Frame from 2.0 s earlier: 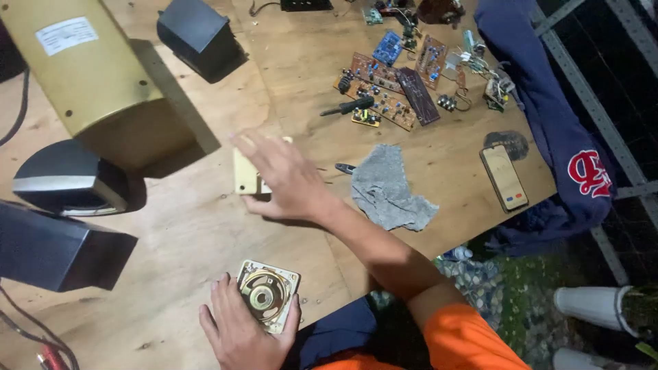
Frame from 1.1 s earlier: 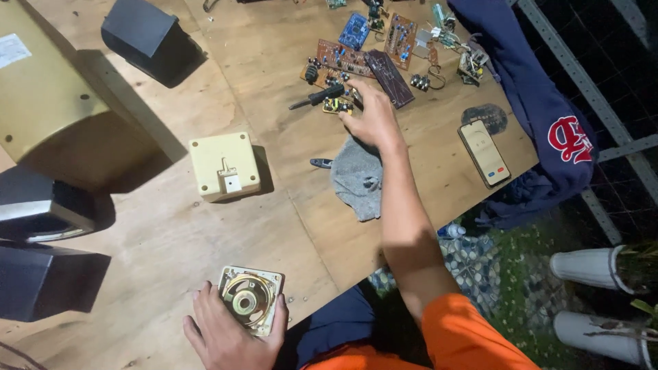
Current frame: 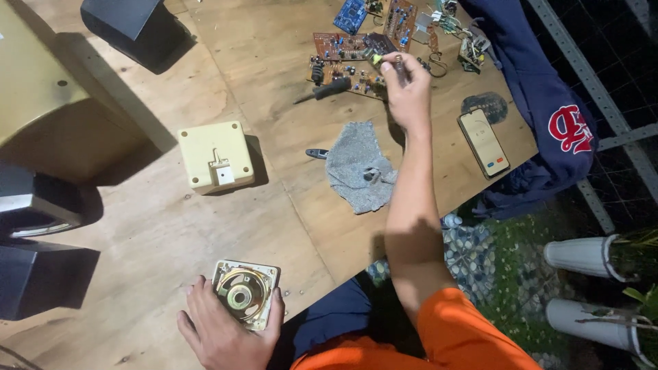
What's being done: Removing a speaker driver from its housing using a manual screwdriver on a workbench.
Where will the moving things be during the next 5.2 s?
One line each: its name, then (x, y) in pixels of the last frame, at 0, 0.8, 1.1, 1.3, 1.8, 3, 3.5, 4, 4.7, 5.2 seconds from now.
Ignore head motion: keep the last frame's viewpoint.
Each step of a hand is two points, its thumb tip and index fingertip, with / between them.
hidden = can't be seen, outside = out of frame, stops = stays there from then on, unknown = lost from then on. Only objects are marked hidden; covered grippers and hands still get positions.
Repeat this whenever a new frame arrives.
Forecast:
speaker driver in square cream frame: (244, 294) (244, 289) (241, 279) (233, 288) (223, 283) (221, 288) (223, 287) stops
clear-handled screwdriver with brass cap: hidden (373, 96) (323, 105) (244, 206) (196, 256) (200, 263) (203, 263) (203, 266) (212, 228) (225, 235)
small circuit board with yellow transformer: (381, 60) (370, 92) (366, 103) (364, 111) stops
left hand: (273, 290)/(206, 281) (275, 291)/(204, 279) (274, 283)/(194, 274) (267, 289)/(188, 293) (251, 294)/(221, 289) stops
right hand: (385, 65)/(380, 64) (364, 103)/(355, 94) (313, 100)/(310, 99) (238, 209)/(235, 199) (191, 257)/(186, 244) (192, 259)/(192, 252) (197, 260)/(199, 252) (192, 265)/(196, 258) (207, 206)/(209, 207) (214, 228)/(218, 218)

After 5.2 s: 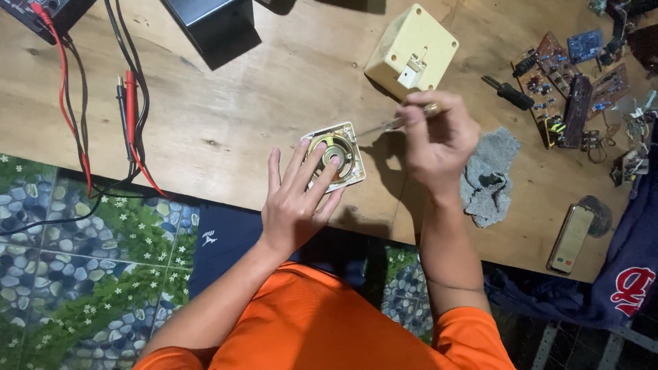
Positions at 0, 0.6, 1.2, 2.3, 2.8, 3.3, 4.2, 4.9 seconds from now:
clear-handled screwdriver with brass cap: (399, 121) (381, 125) (381, 125) (374, 124) stops
right hand: (401, 107)/(406, 102) (385, 114)/(392, 109) (386, 113)/(396, 109) (391, 132)/(388, 136) (381, 130)/(381, 114) (375, 123)/(381, 114) (369, 120)/(386, 122) (371, 118)/(387, 119)

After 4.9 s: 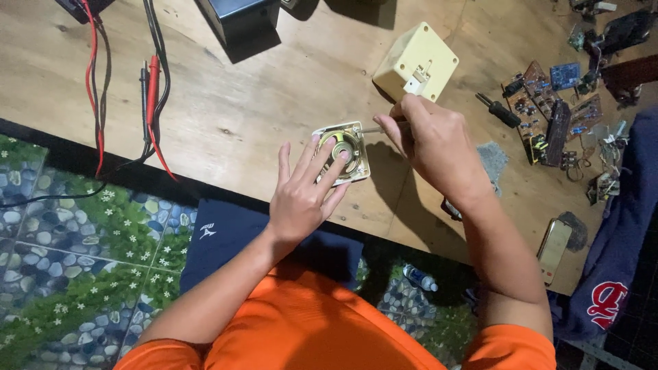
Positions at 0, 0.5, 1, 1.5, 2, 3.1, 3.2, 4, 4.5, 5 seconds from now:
clear-handled screwdriver with brass cap: (385, 128) (384, 129) (384, 128) (388, 123) (387, 126) (387, 123) (387, 123) (388, 127) (404, 123) (421, 135)
left hand: (348, 180)/(349, 155) (347, 180)/(348, 155) (348, 180)/(349, 154) (348, 180)/(349, 154) (347, 180)/(348, 155) (348, 180)/(349, 155) (348, 180)/(349, 155) (348, 179)/(349, 154) (347, 179)/(348, 154) (348, 177)/(338, 138)
right hand: (381, 119)/(396, 120) (380, 120)/(396, 120) (377, 135)/(380, 118) (383, 129)/(389, 110) (384, 132)/(387, 117) (382, 135)/(388, 118) (383, 137)/(387, 116) (388, 136)/(386, 118) (398, 129)/(401, 114) (419, 131)/(432, 110)

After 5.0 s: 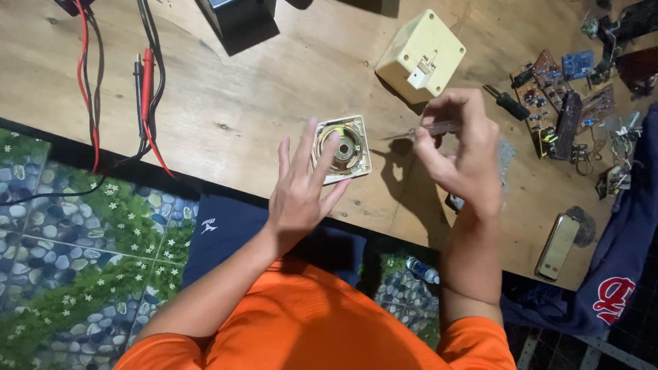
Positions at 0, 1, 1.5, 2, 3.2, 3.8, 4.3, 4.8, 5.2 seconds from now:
speaker driver in square cream frame: (342, 149) (361, 148) (362, 147) (363, 146) (363, 146) (363, 146) (366, 145) stops
clear-handled screwdriver with brass cap: (425, 131) (406, 169) (422, 106) (412, 113) (407, 115) (401, 109) (391, 111) (392, 106) (386, 111)
left hand: (349, 173)/(338, 133) (349, 189)/(350, 138) (355, 197)/(355, 146) (355, 192)/(356, 146) (356, 190)/(357, 145) (359, 189)/(358, 145) (360, 190)/(360, 146) (365, 190)/(361, 141) (365, 185)/(363, 138)
right hand: (423, 127)/(436, 104) (386, 169)/(395, 143) (420, 101)/(430, 86) (404, 105)/(417, 98) (397, 107)/(413, 91) (390, 103)/(408, 105) (444, 83)/(429, 106) (416, 79)/(414, 113) (402, 73)/(408, 115)

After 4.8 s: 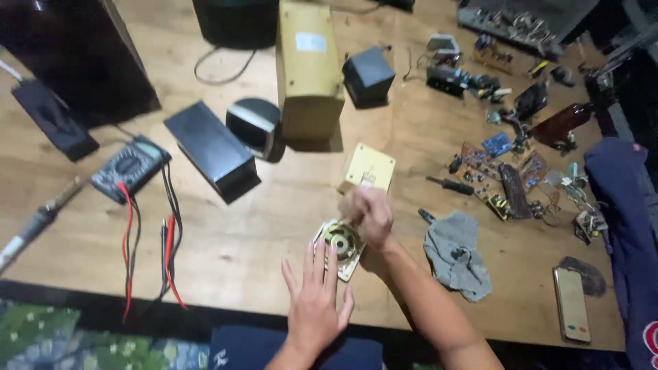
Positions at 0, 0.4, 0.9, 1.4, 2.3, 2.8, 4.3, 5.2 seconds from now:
right hand: (360, 195)/(367, 218) (347, 193)/(362, 220) (344, 179)/(348, 207) (370, 175)/(359, 190) (384, 177)/(370, 201) (377, 184)/(366, 218) (379, 179)/(358, 194) (373, 180)/(367, 187)

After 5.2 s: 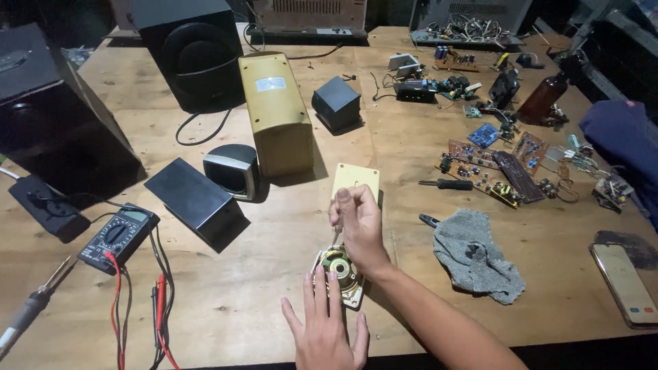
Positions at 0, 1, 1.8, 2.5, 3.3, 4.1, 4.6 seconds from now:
clear-handled screwdriver with brass cap: (337, 230) (335, 232) (333, 230) (329, 214) (325, 220) (347, 240) (397, 238)
right hand: (342, 192)/(342, 203) (340, 198)/(334, 211) (331, 209)/(329, 214) (325, 217)/(324, 199) (323, 223)/(316, 206) (326, 252)/(334, 247) (331, 248)/(339, 249)

